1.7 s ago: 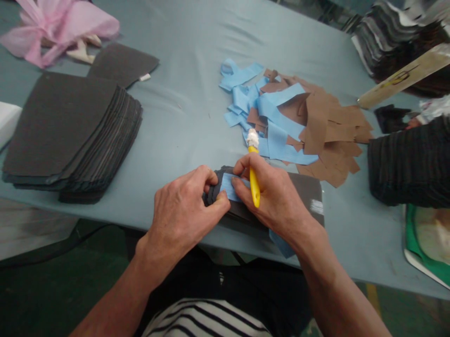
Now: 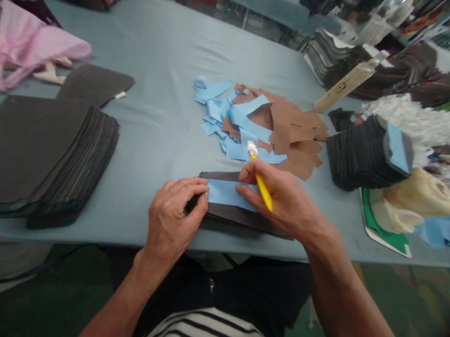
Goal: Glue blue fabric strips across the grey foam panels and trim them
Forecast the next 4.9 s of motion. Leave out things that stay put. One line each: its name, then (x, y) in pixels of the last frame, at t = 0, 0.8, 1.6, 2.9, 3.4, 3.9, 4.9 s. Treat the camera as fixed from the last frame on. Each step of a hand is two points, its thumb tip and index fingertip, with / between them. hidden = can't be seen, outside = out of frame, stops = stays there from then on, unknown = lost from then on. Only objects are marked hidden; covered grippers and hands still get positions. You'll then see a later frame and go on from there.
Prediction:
yellow-handled glue brush: (260, 178) (308, 187) (307, 188) hidden hidden (283, 195) (320, 199)
grey foam panel: (35, 150) (35, 150) (35, 150) (35, 150) (35, 150) (34, 148) (262, 187)
left hand: (203, 192)/(209, 193) (202, 191)/(205, 192) (203, 191)/(204, 192) (196, 196)/(203, 199) (88, 157)/(71, 143) (74, 151)/(63, 143) (219, 196)/(238, 207)
right hand: (242, 188)/(244, 184) (285, 189)/(291, 189) (284, 193)/(289, 190) unknown

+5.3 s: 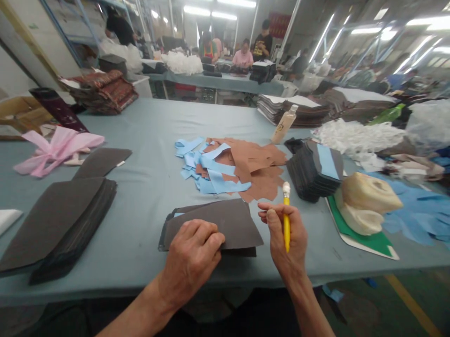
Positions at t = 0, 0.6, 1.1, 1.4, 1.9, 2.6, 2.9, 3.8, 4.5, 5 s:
yellow-handled glue brush: (287, 218) (269, 229) (262, 227) (263, 227) (273, 223) (240, 216) (239, 217) (242, 213) (213, 205) (208, 201)
left hand: (213, 239)/(222, 244) (199, 257)/(208, 205) (203, 254)/(214, 201) (202, 252)/(216, 202) (206, 249)/(218, 202) (209, 253)/(218, 204) (220, 254)/(224, 219) (225, 251)/(223, 225) (220, 244)/(221, 225) (221, 245)/(221, 225)
right hand: (267, 211)/(268, 213) (245, 233)/(253, 227) (238, 257)/(250, 231) (243, 258)/(250, 231) (246, 243)/(259, 225) (225, 228)/(226, 223) (226, 228)/(226, 224) (231, 214)/(233, 209) (206, 194)/(207, 206) (199, 191)/(205, 201)

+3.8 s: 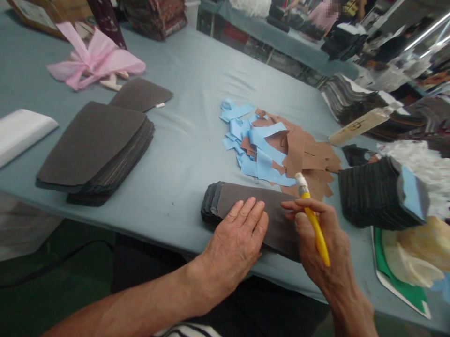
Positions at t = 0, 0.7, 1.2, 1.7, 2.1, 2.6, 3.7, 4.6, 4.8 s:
yellow-handled glue brush: (312, 216) (302, 199) (284, 188) (280, 192) (282, 192) (294, 188) (274, 199) (274, 188) (272, 196)
right hand: (296, 212)/(293, 204) (298, 183)/(281, 194) (278, 172)/(271, 186) (273, 175)/(267, 192) (279, 175)/(270, 191) (299, 169)/(286, 182) (260, 181)/(259, 204) (260, 170)/(257, 189) (257, 177)/(256, 200)

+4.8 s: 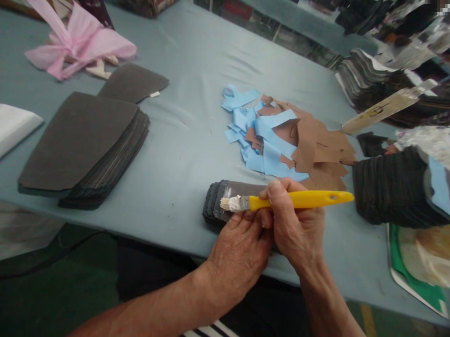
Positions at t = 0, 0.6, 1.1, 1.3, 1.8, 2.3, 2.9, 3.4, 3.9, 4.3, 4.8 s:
yellow-handled glue brush: (285, 200) (284, 183) (283, 184) (290, 188) (284, 191) (283, 208) (289, 202) (288, 198) (283, 184) (310, 183) (402, 209)
right hand: (268, 178)/(266, 203) (270, 163)/(266, 184) (266, 165)/(264, 187) (271, 164)/(269, 187) (269, 171)/(266, 194) (266, 183)/(263, 209) (267, 177)/(264, 205) (263, 176)/(264, 205) (271, 162)/(263, 184) (316, 157)/(298, 179) (425, 188)/(381, 200)

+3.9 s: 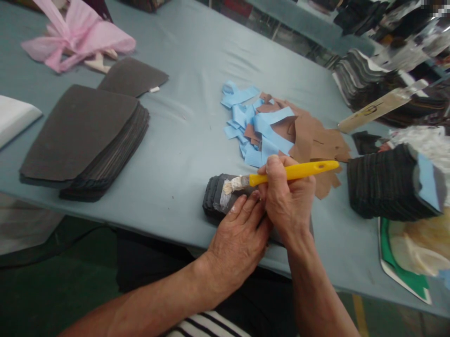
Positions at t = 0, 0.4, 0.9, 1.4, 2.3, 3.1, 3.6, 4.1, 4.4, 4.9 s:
yellow-handled glue brush: (280, 175) (306, 173) (389, 198) (403, 222) (403, 241) (374, 233) (377, 242) (375, 237) (364, 229) (373, 230)
left hand: (269, 232)/(272, 211) (269, 235)/(275, 209) (264, 233)/(276, 207) (267, 230)/(276, 205) (264, 228)/(277, 205) (265, 226)/(278, 205) (260, 226)/(272, 203) (260, 225)/(272, 204) (263, 226)/(275, 205) (264, 227)/(277, 206)
right hand: (269, 154)/(261, 176) (311, 148)/(295, 170) (410, 178)/(371, 190) (426, 205)/(384, 215) (432, 229)/(390, 234) (437, 232)/(373, 230) (447, 243)/(378, 239) (413, 231)/(364, 227) (395, 218)/(352, 220) (389, 213)/(352, 222)

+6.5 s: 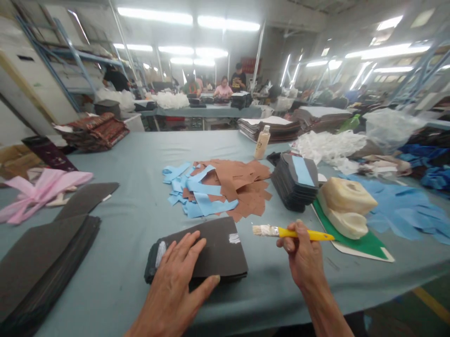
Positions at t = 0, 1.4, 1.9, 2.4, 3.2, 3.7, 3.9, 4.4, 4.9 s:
yellow-handled glue brush: (292, 233) hidden hidden (291, 227) (231, 234) (224, 233) (239, 227) (277, 240) hidden
blue fabric strip: (199, 176) (200, 172) (187, 158) (161, 187) (166, 239) (199, 271) (211, 262) (233, 269) (226, 295)
left hand: (206, 270)/(205, 241) (202, 175)/(199, 171) (190, 150)/(191, 150) (162, 164)/(166, 165) (167, 217)/(183, 223) (196, 257)/(218, 267) (186, 253)/(217, 263) (205, 285)/(214, 280) (215, 289)/(214, 309)

